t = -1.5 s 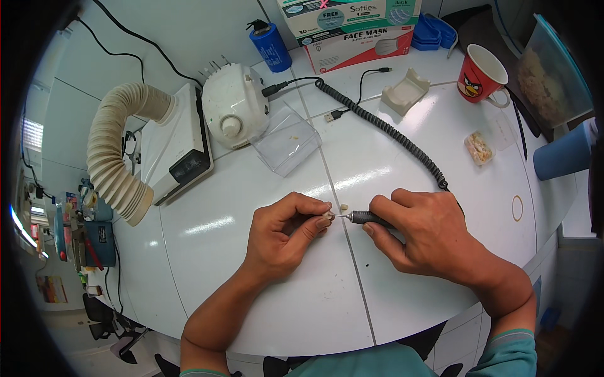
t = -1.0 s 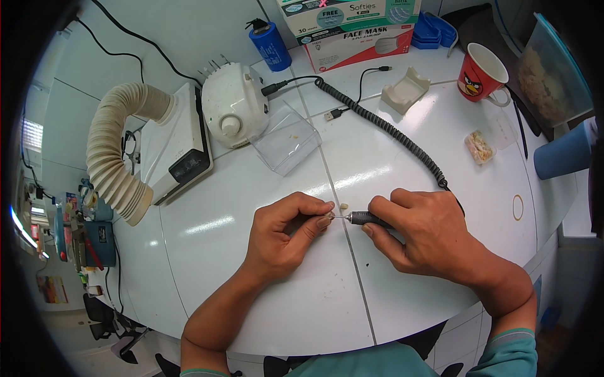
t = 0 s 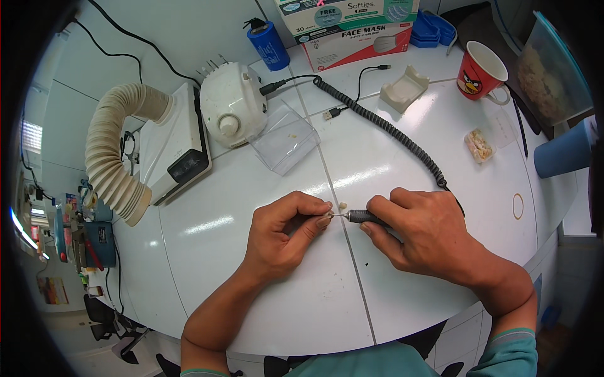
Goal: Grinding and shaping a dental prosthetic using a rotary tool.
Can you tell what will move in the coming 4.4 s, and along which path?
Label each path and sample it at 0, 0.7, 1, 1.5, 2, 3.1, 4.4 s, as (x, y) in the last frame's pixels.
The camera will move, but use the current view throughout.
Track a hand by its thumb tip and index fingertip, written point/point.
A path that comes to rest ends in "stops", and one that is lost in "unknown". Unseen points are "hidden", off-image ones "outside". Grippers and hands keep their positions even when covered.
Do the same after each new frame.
left hand: (321, 220)/(325, 212) (323, 223)/(326, 214) (321, 221)/(325, 213) (321, 219)/(325, 212) (321, 219)/(325, 212) (321, 218)/(325, 212) (319, 216)/(313, 207)

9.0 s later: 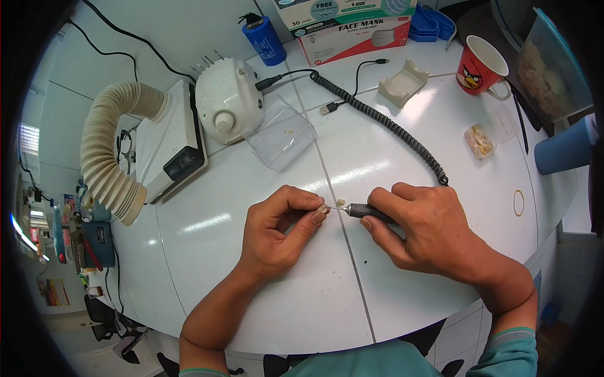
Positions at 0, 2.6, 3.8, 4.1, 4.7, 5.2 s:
dark gray rotary tool handpiece: (363, 210) (364, 209) (363, 210) (365, 209) (377, 187) (374, 195)
small ivory dental prosthetic: (323, 208) (323, 209) (324, 210) (324, 209) (325, 191) (333, 191)
left hand: (319, 216)/(317, 207) (318, 216)/(315, 211) (319, 216)/(315, 211) (320, 215)/(317, 210) (320, 196)/(321, 187) (323, 197)/(330, 187)
right hand: (371, 221)/(382, 209) (371, 221)/(382, 210) (371, 221)/(383, 212) (372, 220)/(384, 210) (374, 199)/(392, 192) (371, 204)/(390, 198)

